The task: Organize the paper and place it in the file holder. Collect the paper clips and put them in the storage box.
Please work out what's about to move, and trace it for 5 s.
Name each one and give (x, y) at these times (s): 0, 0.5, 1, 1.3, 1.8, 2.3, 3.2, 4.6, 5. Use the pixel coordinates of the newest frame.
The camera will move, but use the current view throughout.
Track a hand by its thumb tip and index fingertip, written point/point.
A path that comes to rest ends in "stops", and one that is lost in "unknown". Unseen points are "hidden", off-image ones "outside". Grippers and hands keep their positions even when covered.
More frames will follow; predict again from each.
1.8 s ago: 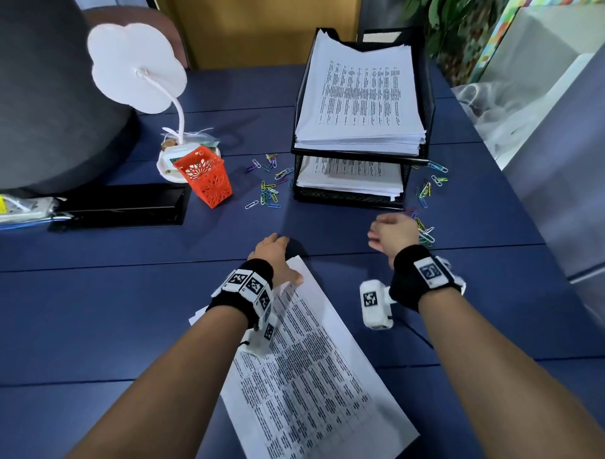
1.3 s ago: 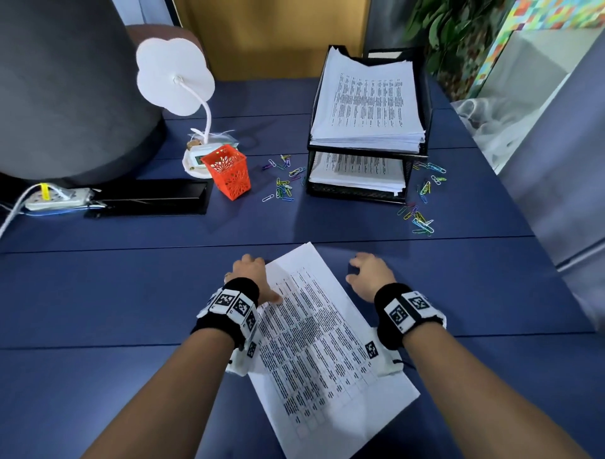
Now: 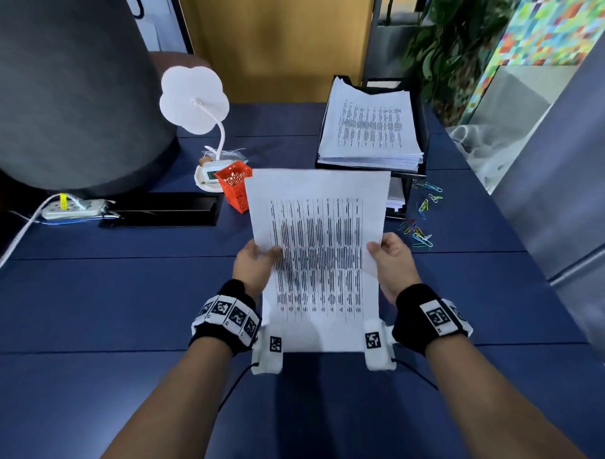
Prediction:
printed paper sheets: (318, 257) (320, 207) (318, 213) (324, 223) (346, 187) (371, 140) (374, 120) stops
left hand: (279, 245)/(270, 243) (282, 217)/(266, 206) (286, 228)/(284, 229) (295, 211)/(292, 212) (309, 195)/(305, 188) (321, 196)/(317, 185) (345, 149)/(331, 139) (395, 243)/(352, 217) (396, 245)/(358, 219)
right hand: (368, 244)/(366, 241) (366, 223)/(368, 200) (362, 255)/(361, 244) (368, 259)/(364, 255) (383, 250)/(379, 243) (408, 203)/(406, 186) (415, 148)/(415, 144) (434, 203)/(434, 205) (426, 194)/(426, 188)

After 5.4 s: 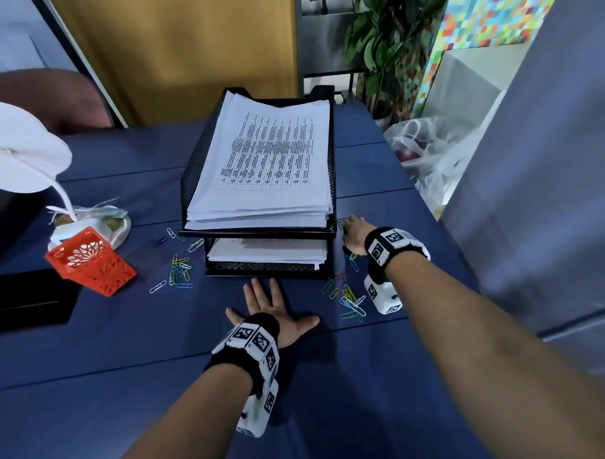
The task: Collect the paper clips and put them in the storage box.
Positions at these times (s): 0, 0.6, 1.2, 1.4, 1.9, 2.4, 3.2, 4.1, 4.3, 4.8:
bunch of colorful paper clips: (346, 282) (339, 285) (344, 309) (346, 315) (342, 339) (311, 361) (281, 388) (249, 395) (247, 403) (250, 416)
left hand: (318, 318)/(271, 280) (318, 317)/(272, 280) (318, 318)/(271, 281) (319, 318)/(272, 281) (311, 328)/(275, 288) (296, 336)/(273, 295) (258, 385)/(235, 328) (234, 412)/(210, 344) (225, 417)/(208, 346) (207, 403)/(203, 341)
right hand: (350, 240)/(351, 235) (348, 237)/(339, 216) (368, 276)/(351, 268) (357, 281)/(338, 258) (358, 291)/(369, 269) (324, 326)/(331, 296) (295, 325)/(311, 294) (268, 374)/(307, 348) (257, 361)/(291, 328) (219, 357)/(244, 334)

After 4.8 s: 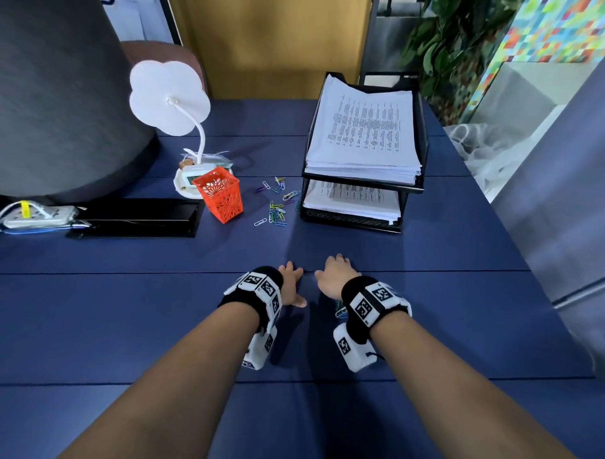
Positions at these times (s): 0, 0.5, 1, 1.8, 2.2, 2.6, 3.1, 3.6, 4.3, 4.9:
bunch of colorful paper clips: (276, 203) (276, 203) (283, 208) (286, 215) (285, 221) (283, 225) (288, 237) (278, 241) (289, 239) (280, 259)
left hand: (305, 303)/(298, 264) (274, 226)/(267, 207) (290, 197)/(279, 178) (288, 220)/(284, 216) (292, 189)/(292, 174) (293, 201)/(295, 193) (284, 239)/(294, 222) (261, 240)/(255, 230) (281, 245)/(284, 219) (262, 253)/(262, 236)
right hand: (318, 271)/(331, 263) (301, 249)/(306, 231) (301, 250)/(309, 230) (303, 248)/(313, 233) (302, 251)/(310, 233) (306, 248)/(312, 232) (310, 241)/(314, 227) (310, 239)/(314, 231) (309, 243)/(313, 229) (290, 248)/(292, 238)

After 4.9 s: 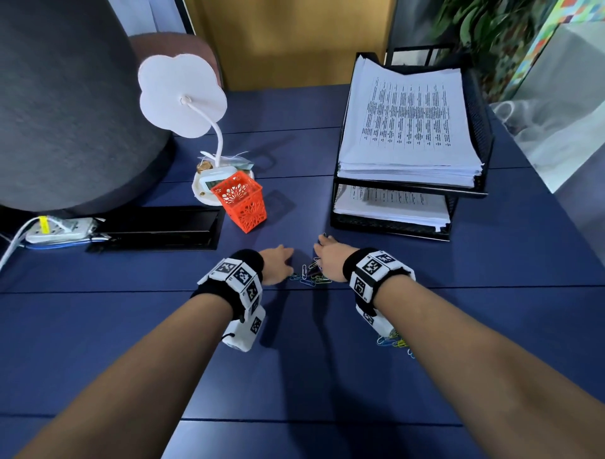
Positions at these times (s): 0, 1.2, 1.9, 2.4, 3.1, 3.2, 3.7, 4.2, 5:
orange storage box: (241, 201) (241, 201) (244, 200) (263, 224) (285, 252) (288, 258) (302, 288) (301, 286) (311, 302)
bunch of colorful paper clips: (397, 344) (366, 329) (357, 324) (357, 324) (357, 324) (357, 324) (370, 330) (357, 335) (354, 327)
bunch of colorful paper clips: (310, 274) (352, 318) hidden hidden hidden hidden hidden hidden hidden
left hand: (290, 268)/(289, 247) (343, 312)/(349, 283) (235, 219)/(239, 204) (254, 247)/(254, 235) (282, 255)/(266, 256) (284, 262)/(268, 262) (288, 287)/(285, 288) (274, 274)/(274, 278) (281, 302)/(283, 309)
right hand: (321, 262)/(322, 249) (373, 317)/(362, 307) (353, 288)/(357, 264) (357, 299)/(357, 273) (363, 296)/(359, 284) (364, 296)/(357, 285) (359, 333)/(343, 320) (362, 302)/(349, 297) (371, 323)/(359, 309)

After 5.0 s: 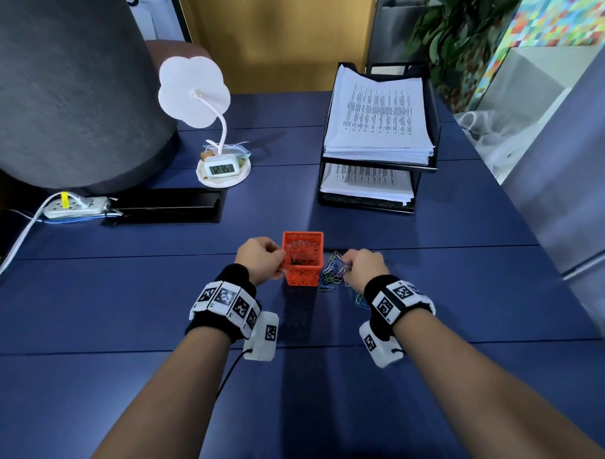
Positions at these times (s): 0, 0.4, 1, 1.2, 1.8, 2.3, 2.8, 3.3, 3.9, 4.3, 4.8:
right hand: (350, 273)/(341, 264) (367, 274)/(353, 273) (326, 231)/(321, 226) (351, 258)/(346, 253) (379, 278)/(363, 279) (346, 232)/(340, 227) (345, 239)/(338, 236) (370, 282)/(360, 277) (339, 241)/(340, 236) (331, 239)/(329, 232) (346, 280)/(340, 269)

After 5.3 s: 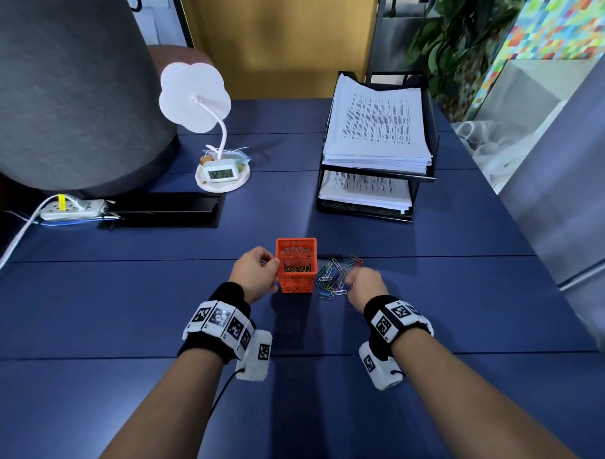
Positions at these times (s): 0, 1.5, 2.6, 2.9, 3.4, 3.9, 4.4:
right hand: (361, 288)/(352, 284) (335, 296)/(325, 277) (336, 249)/(331, 249) (327, 292)/(321, 274) (346, 285)/(333, 284) (319, 244)/(315, 237) (334, 258)/(326, 255)

